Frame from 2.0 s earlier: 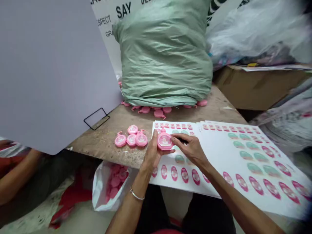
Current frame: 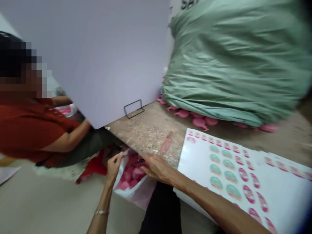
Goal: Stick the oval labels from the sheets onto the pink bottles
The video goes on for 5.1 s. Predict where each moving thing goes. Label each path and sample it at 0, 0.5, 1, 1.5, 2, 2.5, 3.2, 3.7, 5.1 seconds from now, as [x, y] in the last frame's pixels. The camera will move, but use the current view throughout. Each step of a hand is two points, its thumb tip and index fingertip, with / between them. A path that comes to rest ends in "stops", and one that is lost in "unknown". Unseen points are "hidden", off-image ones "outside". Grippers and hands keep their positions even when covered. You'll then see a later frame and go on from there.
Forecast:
pink pump bottle: [199, 123] [199, 121] [204, 176] [195, 162] [200, 147] [198, 149] [200, 156] [201, 157] [210, 169]
small black craft knife: [141, 161] [177, 160] [224, 158] [218, 153] [212, 145] [213, 147] [213, 146] hidden [243, 172]
round pink label: [192, 139] [192, 139] [192, 139] [192, 139] hidden hidden hidden hidden [214, 169]
left hand: [123, 153]/[126, 155] [166, 145]/[167, 150] [216, 165]/[213, 167] [204, 158]/[198, 154] [212, 144]/[206, 141] [209, 145]/[205, 143] [210, 151]/[207, 150] [212, 153]/[208, 151] [210, 153]/[220, 163]
right hand: [144, 168]/[140, 160] [205, 125]/[207, 127] [218, 161]/[210, 156] [217, 151]/[216, 154] [213, 144]/[213, 146] [213, 146]/[213, 148] [209, 144]/[212, 146] unknown

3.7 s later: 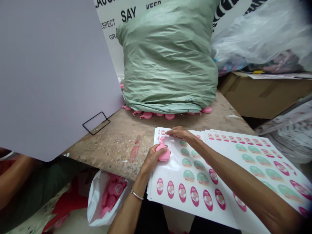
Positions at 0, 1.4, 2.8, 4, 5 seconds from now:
pink pump bottle: [163, 153] [169, 164] [170, 164] [171, 161] [142, 155]
small black craft knife: hidden [186, 157] [187, 157] [187, 151] [180, 136]
round pink label: hidden [169, 162] [169, 162] [171, 160] [143, 154]
left hand: [167, 148]/[167, 146] [163, 149]/[174, 154] [165, 149]/[176, 154] [165, 149]/[172, 150] [144, 148]/[144, 149]

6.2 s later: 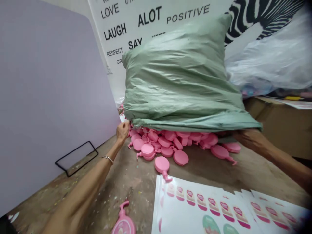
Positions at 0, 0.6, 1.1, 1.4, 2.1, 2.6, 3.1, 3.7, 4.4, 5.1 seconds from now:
pink pump bottle: [162, 164] [162, 164] [172, 185] [173, 186] outside outside outside outside outside outside
large green sack: [183, 81] [183, 89] [184, 96] stops
white sheet of labels: [205, 213] [205, 213] [205, 213] [205, 213] outside outside outside hidden hidden hidden
left hand: [132, 120]/[134, 122] [149, 147]/[150, 145] [141, 211]/[147, 208] outside outside outside outside outside outside outside

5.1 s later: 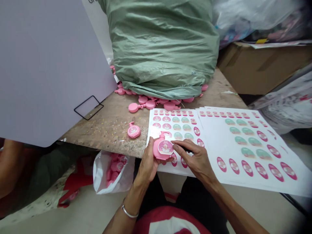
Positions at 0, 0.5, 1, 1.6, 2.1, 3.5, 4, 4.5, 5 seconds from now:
pink pump bottle: [163, 149] [164, 148] [164, 148] [157, 146] [132, 125] [128, 128] stops
pink pump bottle: [170, 106] [170, 106] [170, 106] [170, 106] [170, 109] [153, 128] [160, 134] [162, 136] [162, 136]
small black craft knife: [184, 148] [182, 147] [182, 147] [178, 132] [178, 111] [165, 141] [180, 132] [178, 134] [178, 135]
round pink label: [165, 148] [164, 147] [165, 147] [158, 144] hidden [128, 127] stops
round pink label: hidden hidden hidden hidden [155, 143] [155, 143] [163, 133] [164, 135] [162, 136]
left hand: [153, 137]/[165, 139] [155, 137]/[166, 138] [156, 137]/[167, 139] [156, 136]/[158, 137] [143, 124]/[135, 114] [158, 125]/[157, 123] [153, 124]/[162, 125] [154, 126]/[164, 127] [154, 125]/[164, 126]
right hand: [174, 147]/[171, 143] [174, 146]/[170, 143] [172, 146]/[170, 143] [169, 135]/[173, 126] [177, 111]/[176, 112] [160, 142]/[164, 143] [171, 131]/[169, 128] [172, 135]/[171, 130] [171, 136]/[170, 132]

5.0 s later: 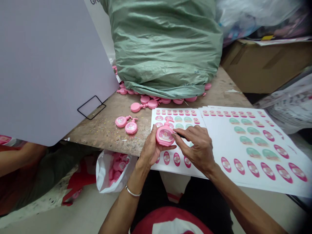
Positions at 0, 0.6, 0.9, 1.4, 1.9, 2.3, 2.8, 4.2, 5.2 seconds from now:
pink pump bottle: [165, 136] [164, 136] [165, 138] [135, 132] [125, 126] stops
pink pump bottle: hidden hidden hidden [180, 102] [169, 131] [145, 138] [161, 137] [164, 136] [146, 136]
small black craft knife: [181, 135] [179, 133] [179, 123] [180, 129] [180, 135] [183, 127] [180, 132] [180, 131] [172, 118]
round pink label: [165, 135] [164, 135] [166, 138] [134, 132] [125, 125] stops
round pink label: hidden hidden hidden [170, 133] [170, 133] [170, 133] [170, 133] [164, 134] [147, 136]
left hand: [157, 125]/[167, 126] [169, 132]/[168, 129] [161, 131]/[164, 130] [139, 126]/[136, 120] [166, 127]/[171, 123] [151, 134]/[150, 130] [163, 128]/[163, 130] [155, 126]/[165, 126] [147, 129]/[147, 131]
right hand: [175, 135]/[173, 131] [175, 133]/[175, 129] [171, 126]/[176, 116] [174, 98]/[179, 99] [168, 135]/[170, 135] [182, 128]/[181, 131] [178, 130]/[179, 133] [171, 130]/[168, 129] [163, 119]/[166, 113]

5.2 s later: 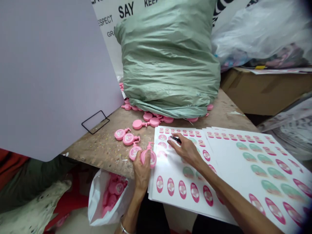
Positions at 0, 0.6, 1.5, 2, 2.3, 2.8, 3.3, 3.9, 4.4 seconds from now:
pink pump bottle: [149, 158] [136, 150] stops
pink pump bottle: [155, 122] [155, 120] [154, 161] [156, 161] [155, 161] [162, 165] [162, 165] [162, 163] [145, 159]
small black craft knife: [176, 139] [156, 113] [171, 152] [171, 153] [174, 153] [181, 161] [181, 162] [176, 155] [153, 128]
round pink label: [150, 158] [136, 150] stops
round pink label: hidden [160, 153] hidden hidden [162, 154] [164, 167] [163, 166] [162, 163] [145, 158]
left hand: [151, 150]/[151, 152] [139, 144]/[138, 139] [158, 154]/[157, 151] [159, 156]/[159, 152] [158, 154]/[158, 151] [151, 150]/[164, 152] [151, 150]/[163, 151] [164, 155]/[165, 153] [146, 152]/[146, 153]
right hand: [167, 140]/[170, 133] [150, 116]/[150, 117] [170, 151]/[171, 154] [167, 153]/[171, 154] [168, 151]/[172, 153] [170, 161]/[166, 157] [170, 161]/[165, 158] [169, 158]/[170, 149] [148, 131]/[150, 130]

